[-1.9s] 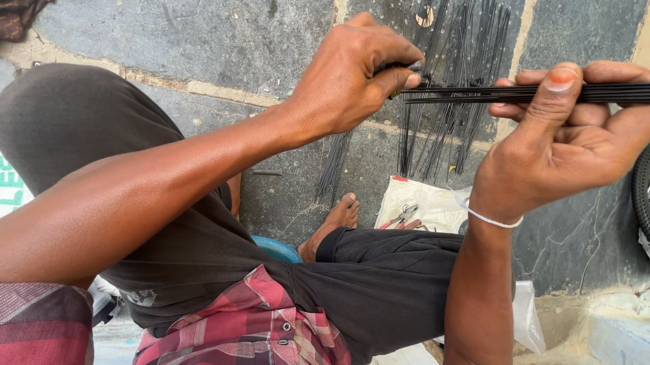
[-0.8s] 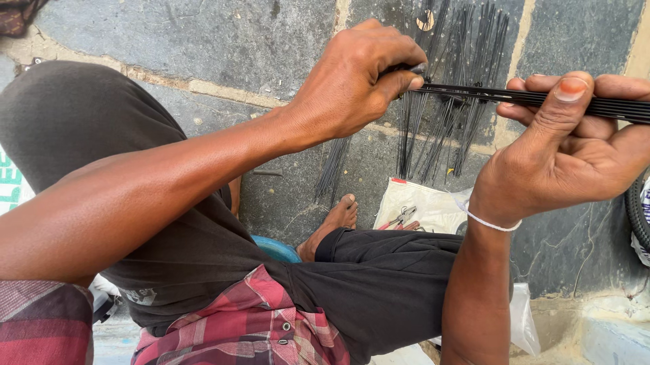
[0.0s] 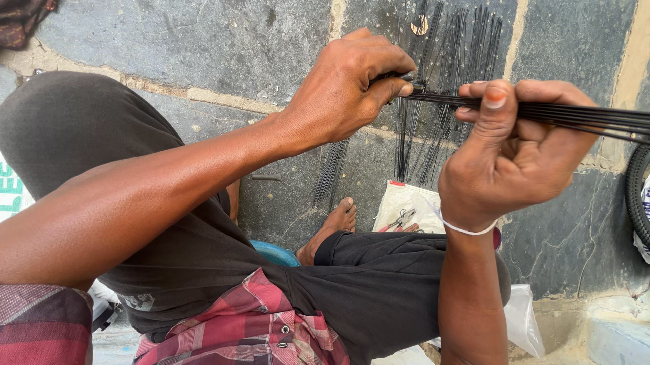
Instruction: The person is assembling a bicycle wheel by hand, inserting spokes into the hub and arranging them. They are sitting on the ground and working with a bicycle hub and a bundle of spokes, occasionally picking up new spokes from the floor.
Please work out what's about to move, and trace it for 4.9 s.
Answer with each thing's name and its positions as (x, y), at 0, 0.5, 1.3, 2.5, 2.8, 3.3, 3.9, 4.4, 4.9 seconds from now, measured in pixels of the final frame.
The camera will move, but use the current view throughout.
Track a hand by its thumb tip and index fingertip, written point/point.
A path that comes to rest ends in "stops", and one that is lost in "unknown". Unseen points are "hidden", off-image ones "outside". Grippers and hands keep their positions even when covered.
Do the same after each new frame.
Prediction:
bundle of black spokes: (528, 109) (540, 109) (527, 112) (527, 112) (528, 113) (520, 104) (528, 117) (522, 119) (487, 96)
right hand: (502, 78)/(524, 80) (562, 90)/(578, 86) (516, 83)/(538, 92) (497, 99)/(494, 96) (498, 103)/(495, 98) (486, 94)/(481, 91) (543, 98)/(563, 104) (514, 99)/(533, 106) (447, 86)/(456, 82)

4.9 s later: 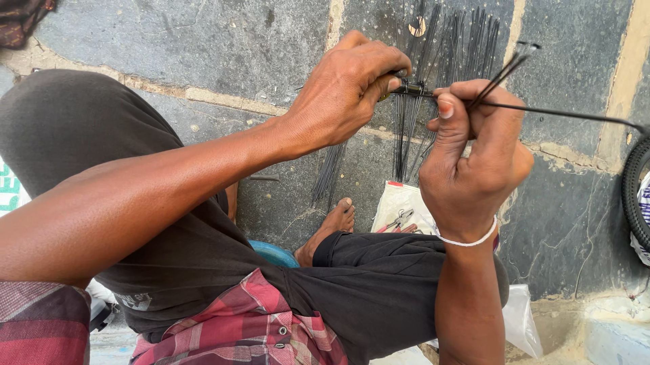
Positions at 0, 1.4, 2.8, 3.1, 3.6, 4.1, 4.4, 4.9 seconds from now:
black bicycle hub with yellow flange: (392, 83) (391, 85) (392, 78) (399, 40) (380, 17) (386, 23) (389, 26) (386, 57)
bundle of black spokes: (487, 96) (497, 113) (436, 88) hidden hidden hidden hidden hidden
bundle of black spokes: hidden hidden hidden hidden hidden (381, 143) (395, 146) (612, 83)
left hand: (397, 82)/(404, 68) (399, 87)/(405, 77) (404, 74)/(405, 66) (415, 32)/(414, 22) (410, 18)/(401, 2) (416, 21)/(408, 4) (414, 23)/(403, 11) (411, 55)/(416, 40)
right hand: (448, 86)/(457, 82) (466, 97)/(475, 86) (430, 98)/(436, 86) (368, 140)/(371, 141) (330, 146)/(342, 146) (381, 137)/(377, 143) (392, 138)/(391, 143) outside

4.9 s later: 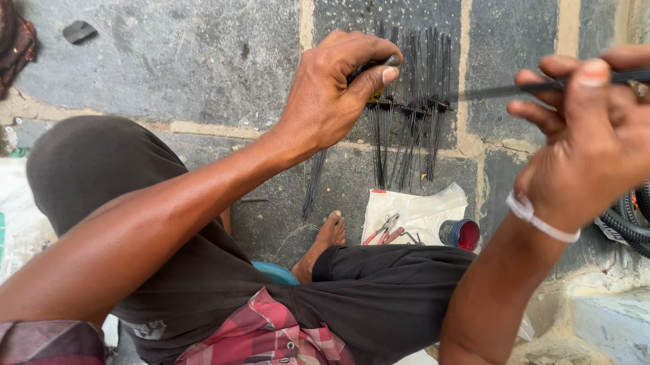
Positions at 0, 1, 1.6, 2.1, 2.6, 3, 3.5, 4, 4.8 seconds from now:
black bicycle hub with yellow flange: (374, 75) (389, 98) (392, 79) (396, 80) (395, 79) (396, 82) (391, 80) (394, 82) (394, 85)
bundle of black spokes: (559, 85) (455, 80) (495, 132) (452, 113) (485, 127) (483, 126) (485, 111) (493, 119) (487, 124)
left hand: (395, 73)/(398, 60) (400, 100)/(404, 83) (408, 75)/(409, 61) (410, 77)/(411, 64) (408, 78)/(411, 64) (410, 79)/(414, 63) (403, 76)/(408, 62) (408, 77)/(411, 64) (408, 82)/(412, 68)
right hand: (585, 76)/(592, 61) (449, 90)/(448, 90) (492, 114)/(511, 114) (434, 109)/(442, 107) (487, 109)/(500, 117) (474, 106)/(491, 116) (456, 96)/(467, 102) (492, 104)/(501, 98) (474, 105)/(483, 105)

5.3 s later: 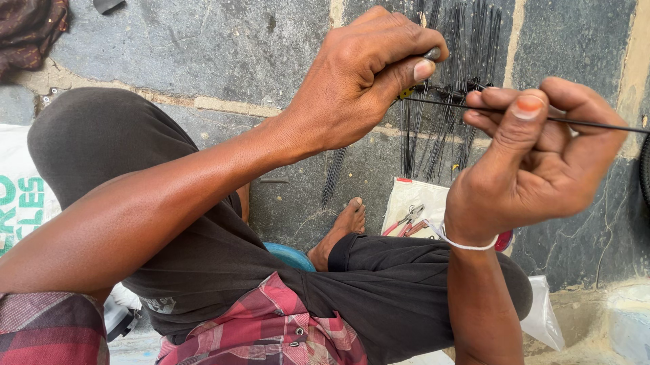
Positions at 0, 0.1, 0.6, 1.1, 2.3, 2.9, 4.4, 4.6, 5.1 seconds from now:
black bicycle hub with yellow flange: (415, 73) (414, 73) (419, 74) (397, 20) outside (385, 28) (408, 52) (407, 54) (410, 58)
bundle of black spokes: (528, 115) (527, 124) (528, 128) hidden hidden hidden hidden hidden hidden
bundle of black spokes: hidden hidden hidden hidden (443, 95) (523, 121) (511, 116) (514, 124) (506, 108)
left hand: (433, 69)/(437, 54) (431, 70)/(438, 53) (434, 70)/(441, 53) (432, 11)/(418, 10) (425, 2)/outside (416, 18)/(415, 16) (429, 47)/(425, 41) (431, 47)/(425, 39) (427, 54)/(421, 49)
right hand: (535, 94)/(542, 97) (539, 103)/(552, 101) (506, 101)/(526, 96) (376, 113)/(380, 116) (443, 84)/(440, 91) (540, 109)/(579, 112) (507, 100)/(518, 95) (532, 107)/(557, 112) (488, 90)/(498, 92)

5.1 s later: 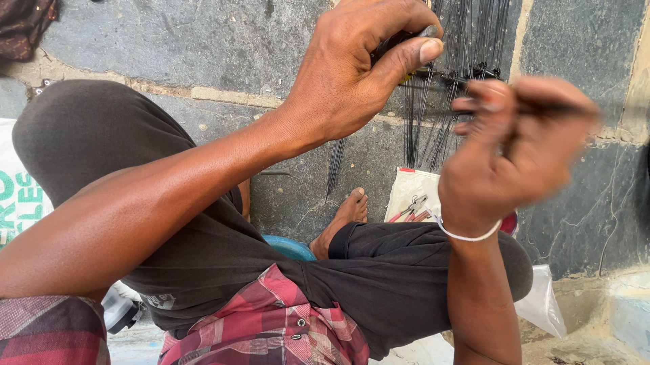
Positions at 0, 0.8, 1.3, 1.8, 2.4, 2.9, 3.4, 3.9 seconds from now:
black bicycle hub with yellow flange: (411, 53) (404, 54) (398, 52) (414, 64) (413, 67) (412, 70) (415, 38) outside
bundle of black spokes: (513, 106) (527, 125) (465, 104) (533, 122) (524, 131) (526, 137) hidden hidden
left hand: (429, 49)/(423, 43) (439, 55)/(419, 51) (438, 55)/(425, 44) (441, 61)/(436, 54) (439, 66)/(435, 57) (441, 70)/(438, 60) (435, 33)/(437, 29) outside
right hand: (494, 88)/(505, 89) (537, 109)/(566, 109) (458, 100)/(454, 93) (563, 117)/(593, 110) (550, 123)/(581, 120) (535, 122)/(565, 123) (411, 89)/(413, 84) (328, 146)/(334, 146)

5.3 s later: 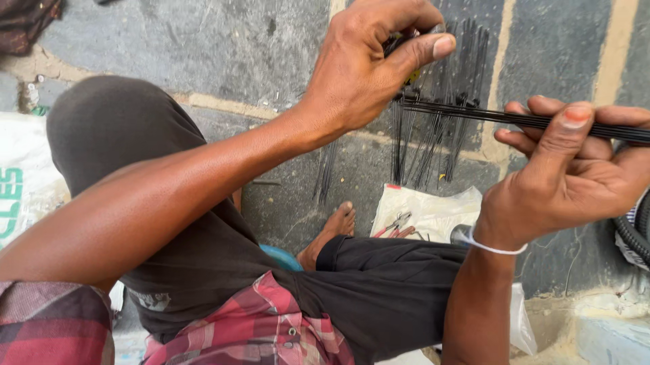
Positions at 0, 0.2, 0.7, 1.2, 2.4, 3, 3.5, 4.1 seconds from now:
black bicycle hub with yellow flange: (414, 53) (413, 57) (421, 58) (423, 65) (426, 71) (426, 71) (413, 44) (433, 45)
bundle of black spokes: (538, 122) (534, 127) (524, 120) (502, 116) (532, 130) (463, 106) hidden hidden
left hand: (448, 45)/(435, 40) (447, 47)/(429, 44) (452, 53)/(439, 48) (452, 60)/(439, 50) (455, 71)/(447, 56) (453, 65)/(443, 53) (443, 36)/(434, 21) (469, 33)/(458, 27)
right hand: (577, 109)/(590, 112) (571, 118)/(588, 117) (541, 105)/(561, 115) (477, 100)/(484, 99) (550, 122)/(576, 127) (449, 102)/(445, 102) (359, 134)/(362, 136) (401, 87)/(416, 80)

